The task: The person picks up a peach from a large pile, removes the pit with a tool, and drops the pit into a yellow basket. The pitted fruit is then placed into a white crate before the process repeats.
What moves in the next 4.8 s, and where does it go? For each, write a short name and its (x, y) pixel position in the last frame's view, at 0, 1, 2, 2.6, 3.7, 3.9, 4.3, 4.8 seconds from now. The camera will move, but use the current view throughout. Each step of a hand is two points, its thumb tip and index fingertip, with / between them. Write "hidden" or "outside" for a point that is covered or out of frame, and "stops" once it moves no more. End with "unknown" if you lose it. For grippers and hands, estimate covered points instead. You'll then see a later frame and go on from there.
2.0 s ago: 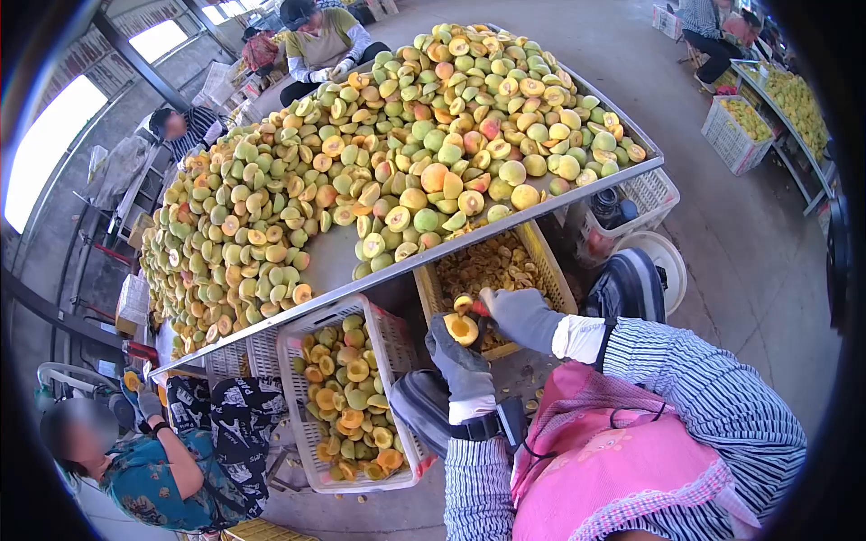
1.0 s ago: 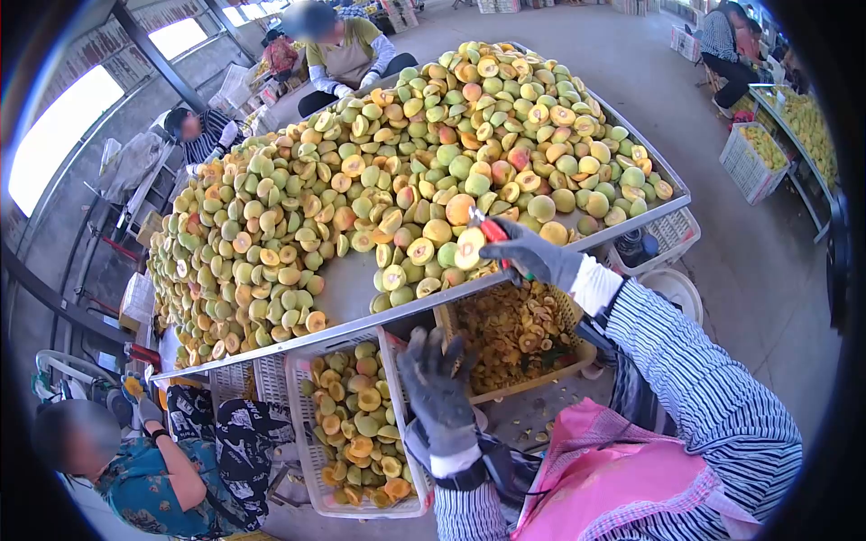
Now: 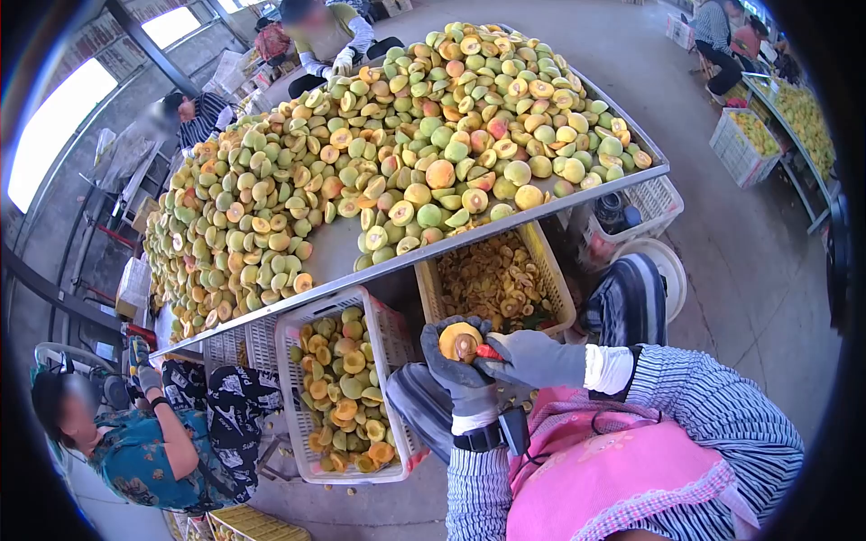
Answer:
red-handled pitting tool: (483, 350) (516, 321) (525, 183) (519, 188) (463, 211) (459, 247) (460, 265) (477, 267)
yellow peach half: (460, 342) (445, 298) (336, 405) hidden hidden hidden hidden hidden
orange-yellow peach half: (529, 197) (529, 197) (523, 195) (512, 201) (442, 250) (438, 253) (439, 264) (445, 264)
left hand: (449, 330)/(450, 322) (414, 288)/(436, 278) (311, 400)/(308, 389) (456, 280)/(464, 269) (410, 243)/(426, 237) (415, 246)/(420, 236) (397, 252)/(418, 239) (425, 246)/(423, 241)
right hand: (479, 367)/(492, 351) (510, 310)/(500, 317) (526, 201)/(534, 175) (516, 208)/(525, 190) (454, 226)/(468, 215) (457, 259)/(471, 246) (457, 276)/(473, 267) (465, 256)/(480, 288)

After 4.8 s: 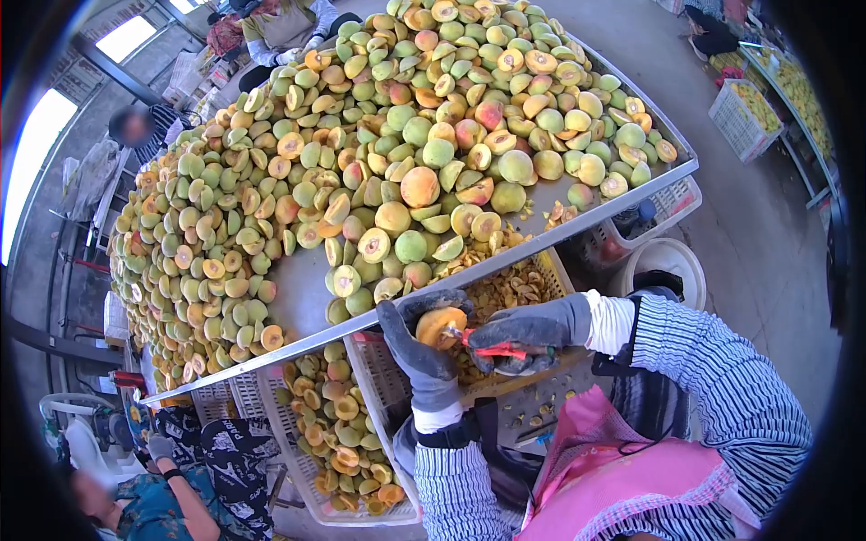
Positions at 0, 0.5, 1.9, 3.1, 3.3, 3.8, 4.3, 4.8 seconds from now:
red-handled pitting tool: (487, 346) (483, 353) (536, 372) (478, 361) (498, 425) (500, 477) (508, 456) (531, 467)
orange-yellow peach half: (440, 327) (434, 343) (498, 439) hidden hidden hidden hidden hidden
small yellow peach half: (486, 226) (486, 226) (486, 226) (451, 353) (440, 391) (447, 424) (457, 419) (458, 405)
left hand: (411, 319)/(407, 298) (395, 325)/(409, 297) (427, 396)/(469, 385) (409, 439)/(414, 383) (403, 449)/(434, 400) (408, 490)/(455, 444) (445, 473)/(463, 431) (443, 438)/(471, 409)
right hand: (471, 339)/(492, 369) (467, 343)/(486, 379) (539, 392)/(546, 365) (465, 391)/(462, 381) (491, 453)/(501, 419) (500, 508)/(504, 470) (508, 487)/(519, 453) (514, 457)/(529, 483)

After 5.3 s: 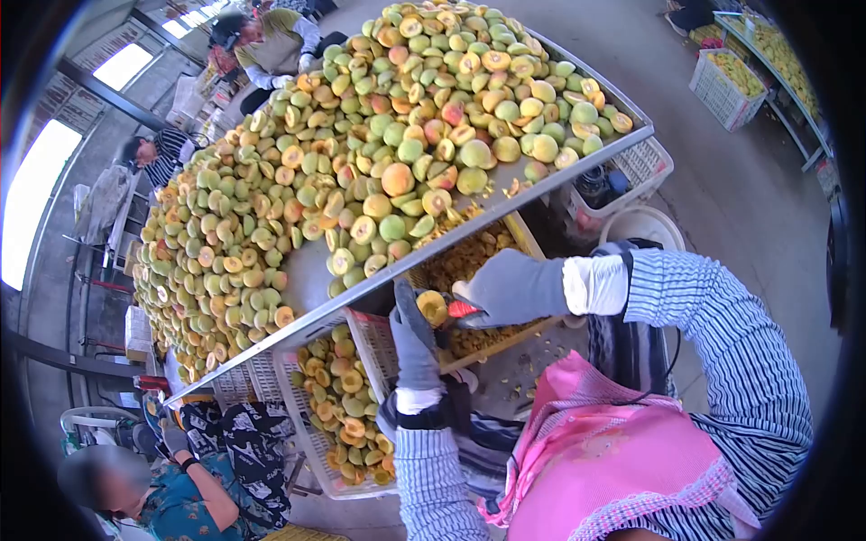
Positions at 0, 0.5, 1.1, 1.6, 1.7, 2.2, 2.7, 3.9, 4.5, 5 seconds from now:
red-handled pitting tool: (460, 308) (441, 312) (455, 361) (451, 327) (459, 315) (427, 206) (415, 236) (413, 291) (438, 303) (431, 311)
small yellow peach half: (432, 307) (425, 328) (420, 328) (417, 317) (380, 340) hidden hidden hidden hidden hidden
yellow-green peach half: (436, 202) (436, 202) (436, 202) (436, 202) (436, 202) (421, 231) (406, 263) (400, 300) (415, 298) (407, 303)
left hand: (397, 286)/(431, 298) (393, 321)/(423, 312) (374, 329)/(414, 315) (381, 324)/(414, 302) (347, 355)/(371, 324) (298, 408)/(297, 391) (385, 258)/(379, 244) (376, 283)/(373, 271) (404, 274)/(401, 271) (396, 290)/(390, 280)
right hand: (471, 327)/(478, 298) (448, 326)/(454, 300) (438, 353)/(456, 380) (448, 342)/(460, 334) (453, 325)/(470, 314) (443, 211)/(435, 194) (403, 257)/(410, 242) (406, 304)/(433, 309) (423, 294)/(449, 326) (419, 302)/(438, 335)

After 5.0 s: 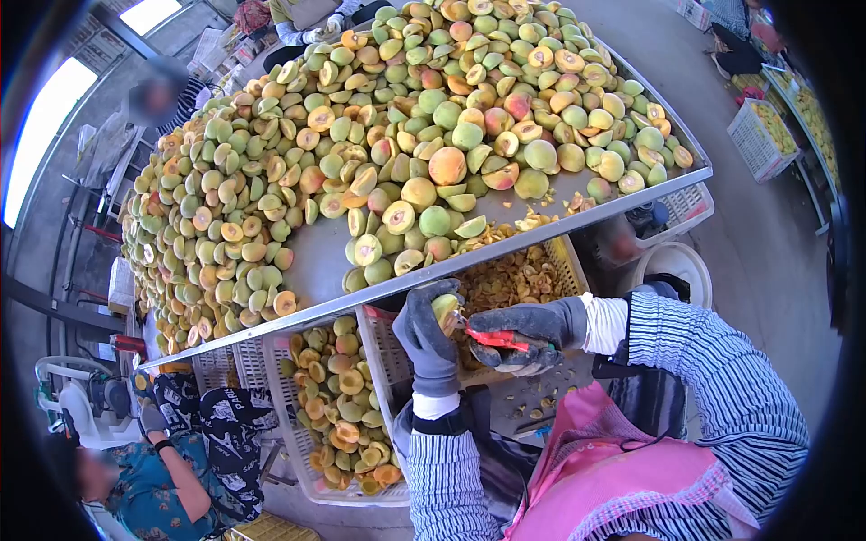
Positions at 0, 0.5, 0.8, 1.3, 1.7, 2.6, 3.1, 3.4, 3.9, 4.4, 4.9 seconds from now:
red-handled pitting tool: (490, 337) (485, 342) (504, 346) (531, 322) (504, 369) (517, 381) (511, 179) (502, 206) (503, 345) (462, 372) (507, 388)
yellow-green peach half: (445, 314) (450, 314) (464, 321) (429, 337) (474, 388) (490, 413) hidden hidden hidden hidden hidden
red-blushed orange peach half: (501, 176) (501, 176) (501, 176) (501, 176) (501, 176) (501, 176) (494, 174) (476, 205) (445, 330) (439, 347) (465, 351)
left hand: (449, 304)/(441, 290) (421, 306)/(442, 294) (436, 296)/(469, 311) (398, 341)/(414, 324) (464, 411)/(456, 376) (472, 421)/(480, 401) (335, 482)/(308, 469) (398, 385)/(390, 350) (404, 345)/(430, 314) (395, 356)/(418, 331) (445, 342)/(457, 333)
right hand: (476, 323)/(495, 366) (470, 323)/(490, 366) (478, 349)/(506, 359) (525, 345)/(542, 321) (493, 401)/(504, 374) (523, 395)/(523, 376) (518, 199)/(518, 169) (494, 227)/(506, 196) (498, 368)/(513, 333) (450, 394)/(476, 383) (481, 383)/(510, 401)

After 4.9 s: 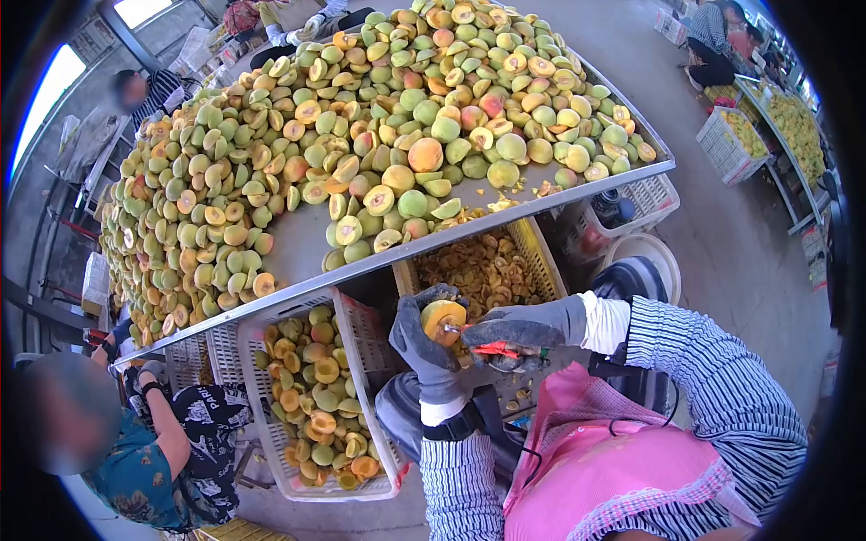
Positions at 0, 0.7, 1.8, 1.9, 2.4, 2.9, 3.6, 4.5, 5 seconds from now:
red-handled pitting tool: (487, 345) (512, 337) (456, 302) (455, 300) (457, 198) (425, 280) (451, 324) (507, 319) (500, 272)
red-blushed orange peach half: (442, 322) (478, 308) (438, 321) (439, 321) (309, 386) hidden hidden hidden hidden
small green peach half: (447, 208) (447, 208) (447, 208) (447, 208) (447, 208) (416, 288) (424, 318) (465, 307) (435, 299)
left hand: (425, 302)/(437, 296) (469, 282)/(487, 287) (405, 316)/(414, 302) (402, 313)/(416, 301) (286, 391)/(278, 382) (371, 295)/(395, 264) (391, 322)/(414, 292) (448, 273)/(473, 281) (403, 285)/(427, 270)
right hand: (463, 336)/(491, 361) (498, 327)/(509, 360) (468, 312)/(465, 290) (471, 305)/(467, 287) (454, 218)/(459, 187) (421, 301)/(418, 264) (445, 342)/(461, 322) (494, 305)/(509, 343) (495, 291)/(503, 273)

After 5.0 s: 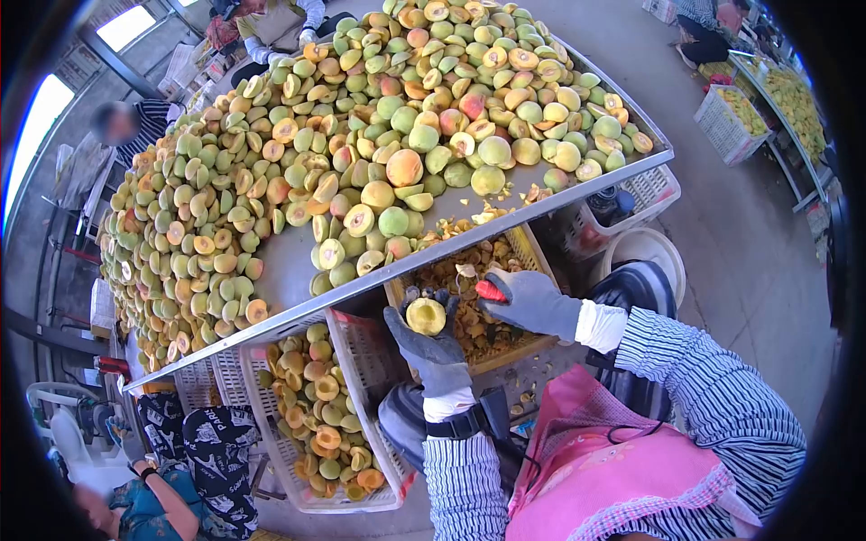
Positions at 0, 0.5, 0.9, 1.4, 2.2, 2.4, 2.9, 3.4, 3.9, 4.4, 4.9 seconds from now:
red-handled pitting tool: (487, 289) (443, 316) (456, 328) (437, 344) (475, 220) (453, 312) (436, 345) (439, 355) (460, 340) (460, 281) (455, 348)
small green peach half: (425, 316) (425, 332) (434, 338) (419, 332) hidden hidden hidden hidden hidden hidden hidden
large yellow-green peach half: (494, 150) (494, 150) (494, 150) (494, 150) (445, 226) (418, 309) (407, 341) (412, 350) (432, 334) (420, 333) (422, 339)
left hand: (386, 311)/(411, 292) (390, 325)/(409, 312) (401, 329)/(420, 321) (395, 330)/(408, 315) (394, 310)/(387, 285) (387, 322)/(382, 291) (376, 343)/(386, 322) (381, 354)/(394, 334) (400, 324)/(418, 312) (396, 327)/(406, 306) (384, 334)/(399, 317)
right hand: (481, 310)/(491, 290) (457, 321)/(456, 302) (466, 344)/(469, 323) (430, 371)/(429, 346) (461, 219)/(462, 231) (438, 330)/(444, 315) (429, 369)/(447, 342) (433, 376)/(446, 362) (452, 354)/(466, 332) (442, 305)/(452, 282) (444, 369)/(464, 345)

